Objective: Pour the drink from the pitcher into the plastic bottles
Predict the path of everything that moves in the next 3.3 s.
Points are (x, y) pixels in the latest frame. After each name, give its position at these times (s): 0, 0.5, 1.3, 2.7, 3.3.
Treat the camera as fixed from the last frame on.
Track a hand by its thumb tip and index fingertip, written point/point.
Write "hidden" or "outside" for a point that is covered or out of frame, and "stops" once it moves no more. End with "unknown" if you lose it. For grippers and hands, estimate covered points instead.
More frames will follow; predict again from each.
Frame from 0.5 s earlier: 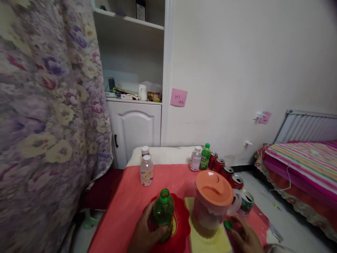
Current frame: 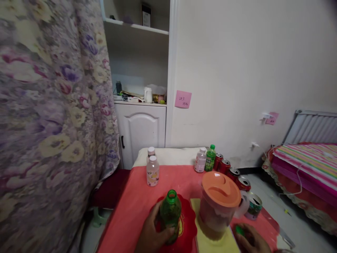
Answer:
green bottle cap: (239, 230) (222, 221) (180, 199) (176, 198) (176, 197)
left hand: (173, 228)/(166, 203) (173, 233)/(167, 203) (177, 241)/(174, 205) (175, 240)/(176, 206) (172, 243)/(176, 207)

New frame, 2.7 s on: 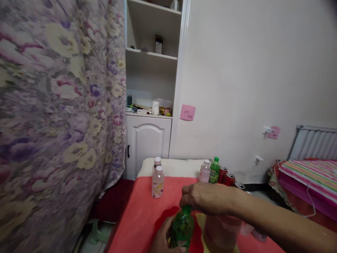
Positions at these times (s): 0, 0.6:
right hand: (190, 210)/(186, 214) (193, 207)/(181, 205)

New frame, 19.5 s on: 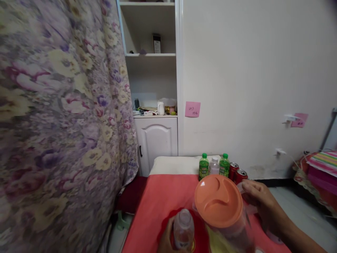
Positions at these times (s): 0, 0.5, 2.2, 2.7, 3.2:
small clear plastic bottle: (184, 231) (185, 233) (183, 236) stops
left hand: (190, 252)/(182, 218) (192, 249)/(185, 219) outside/(184, 222) outside/(183, 223) outside/(182, 225)
right hand: (241, 183)/(253, 198) (227, 182)/(237, 193) (214, 182)/(228, 189) (211, 183)/(227, 189) (208, 181)/(224, 186)

